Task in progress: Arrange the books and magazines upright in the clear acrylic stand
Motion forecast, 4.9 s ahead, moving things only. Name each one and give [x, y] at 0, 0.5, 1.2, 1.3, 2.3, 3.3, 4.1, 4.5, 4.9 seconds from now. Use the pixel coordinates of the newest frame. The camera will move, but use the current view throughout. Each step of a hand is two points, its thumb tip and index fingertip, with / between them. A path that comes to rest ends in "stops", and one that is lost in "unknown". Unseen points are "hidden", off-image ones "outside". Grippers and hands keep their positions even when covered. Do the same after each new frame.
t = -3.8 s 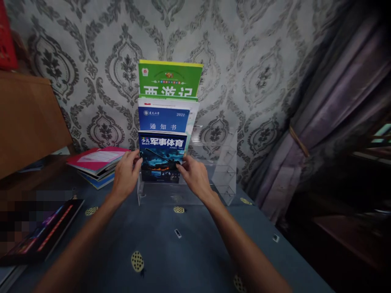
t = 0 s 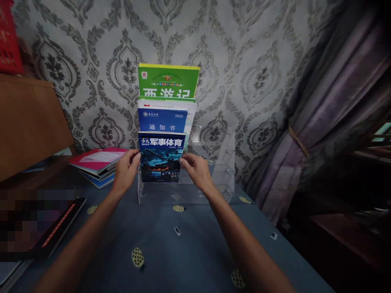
red and black book with Great Wall cover: [38, 227] [38, 227] [38, 227] [38, 227] [115, 273] [138, 286] [138, 274] [136, 280] [136, 274]
left hand: [140, 154]/[142, 154] [138, 152]/[141, 154] [128, 160]/[131, 158] [124, 165]/[127, 162] [129, 244]/[124, 223] [116, 244]/[123, 225] [124, 248]/[126, 226] outside/[155, 254] [125, 269]/[139, 244]
right hand: [180, 159]/[178, 162] [180, 157]/[179, 159] [182, 164]/[185, 165] [182, 165]/[187, 171] [140, 245]/[130, 241] [119, 278]/[116, 247] outside/[151, 258] outside/[150, 259] outside/[131, 267]

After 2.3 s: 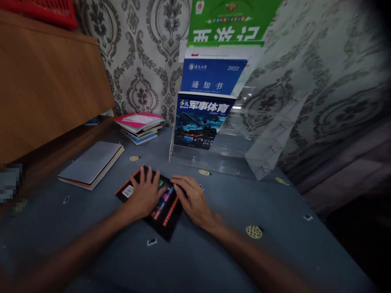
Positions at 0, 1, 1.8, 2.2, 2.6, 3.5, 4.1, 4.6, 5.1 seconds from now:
red and black book with Great Wall cover: [153, 200] [167, 213] [168, 206] [168, 208] [168, 204] [169, 208] [169, 202] [164, 207] [170, 211]
left hand: [162, 186]/[159, 173] [154, 183]/[158, 173] [160, 187]/[160, 175] [181, 221]/[183, 197] [161, 199]/[171, 188] [160, 238]/[172, 200] [162, 221]/[167, 218] [174, 176]/[161, 184] [169, 203]/[171, 186]
right hand: [175, 185]/[167, 182] [157, 202]/[154, 185] [167, 238]/[180, 198] [171, 239]/[180, 198] [157, 238]/[165, 198] [169, 241]/[172, 206] [183, 224]/[182, 210] [195, 213]/[201, 184] [198, 205]/[200, 199]

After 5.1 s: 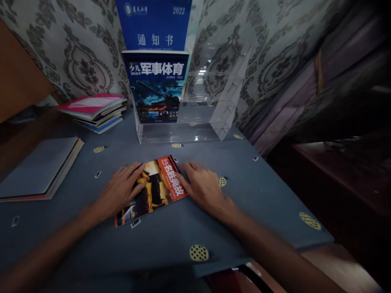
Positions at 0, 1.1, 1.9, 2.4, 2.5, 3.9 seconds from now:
left hand: [145, 183]/[146, 167] [160, 182]/[167, 168] [146, 189]/[157, 178] [123, 165]/[135, 151] [122, 166]/[133, 152] [145, 178]/[148, 169]
right hand: [173, 175]/[175, 170] [170, 153]/[161, 146] [165, 163]/[158, 154] [122, 192]/[127, 173] [121, 191]/[123, 177] [149, 243]/[130, 229]

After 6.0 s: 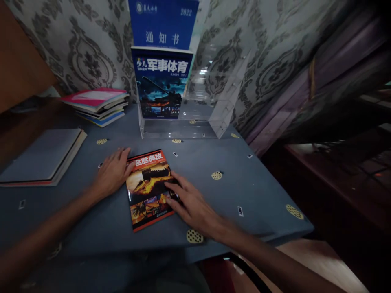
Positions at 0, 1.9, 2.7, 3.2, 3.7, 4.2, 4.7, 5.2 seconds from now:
red and black book with Great Wall cover: [150, 187] [160, 65] [162, 100] [160, 127] [165, 66] [166, 77] [165, 81] [162, 88]
left hand: [135, 162]/[132, 151] [116, 14]/[134, 51] [146, 63]/[148, 75] [141, 126]/[144, 130] [132, 57]/[132, 56] [140, 73]/[137, 67] [138, 73]/[138, 71] [139, 84]/[139, 81]
right hand: [166, 200]/[161, 184] [179, 61]/[176, 58] [176, 90]/[168, 85] [177, 127]/[176, 131] [196, 66]/[185, 63] [192, 76]/[184, 72] [190, 81]/[185, 66] [182, 95]/[177, 82]

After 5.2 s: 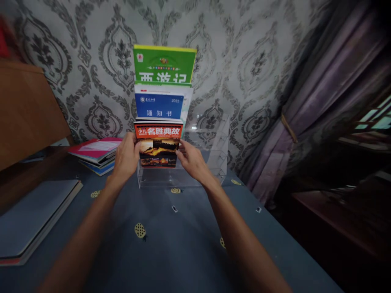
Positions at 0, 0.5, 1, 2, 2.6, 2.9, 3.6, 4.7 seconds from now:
left hand: [139, 143]/[139, 141] [141, 145]/[141, 143] [141, 147]/[143, 142] [137, 147]/[142, 141] [137, 146]/[142, 135] [117, 140]/[125, 131] unknown
right hand: [176, 151]/[172, 140] [176, 151]/[171, 143] [174, 152]/[171, 141] [167, 139]/[170, 137] [167, 140]/[170, 136] [168, 142]/[172, 136] [166, 144]/[170, 139] [111, 191]/[103, 189]

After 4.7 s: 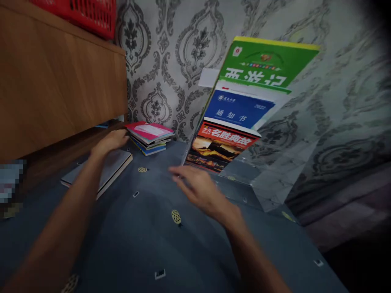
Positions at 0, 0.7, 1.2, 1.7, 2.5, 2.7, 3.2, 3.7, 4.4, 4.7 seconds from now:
gray-blue notebook: [103, 168] [102, 172] [105, 173] [126, 193] [182, 248] [180, 245] stops
right hand: [175, 178]/[166, 173] [153, 227]/[146, 217] [153, 226]/[147, 220] [155, 223]/[148, 212] [161, 245]/[153, 231] [175, 243]/[167, 225] [178, 245]/[171, 227] [204, 234]/[194, 227] [218, 224]/[210, 230] [225, 215]/[214, 217]

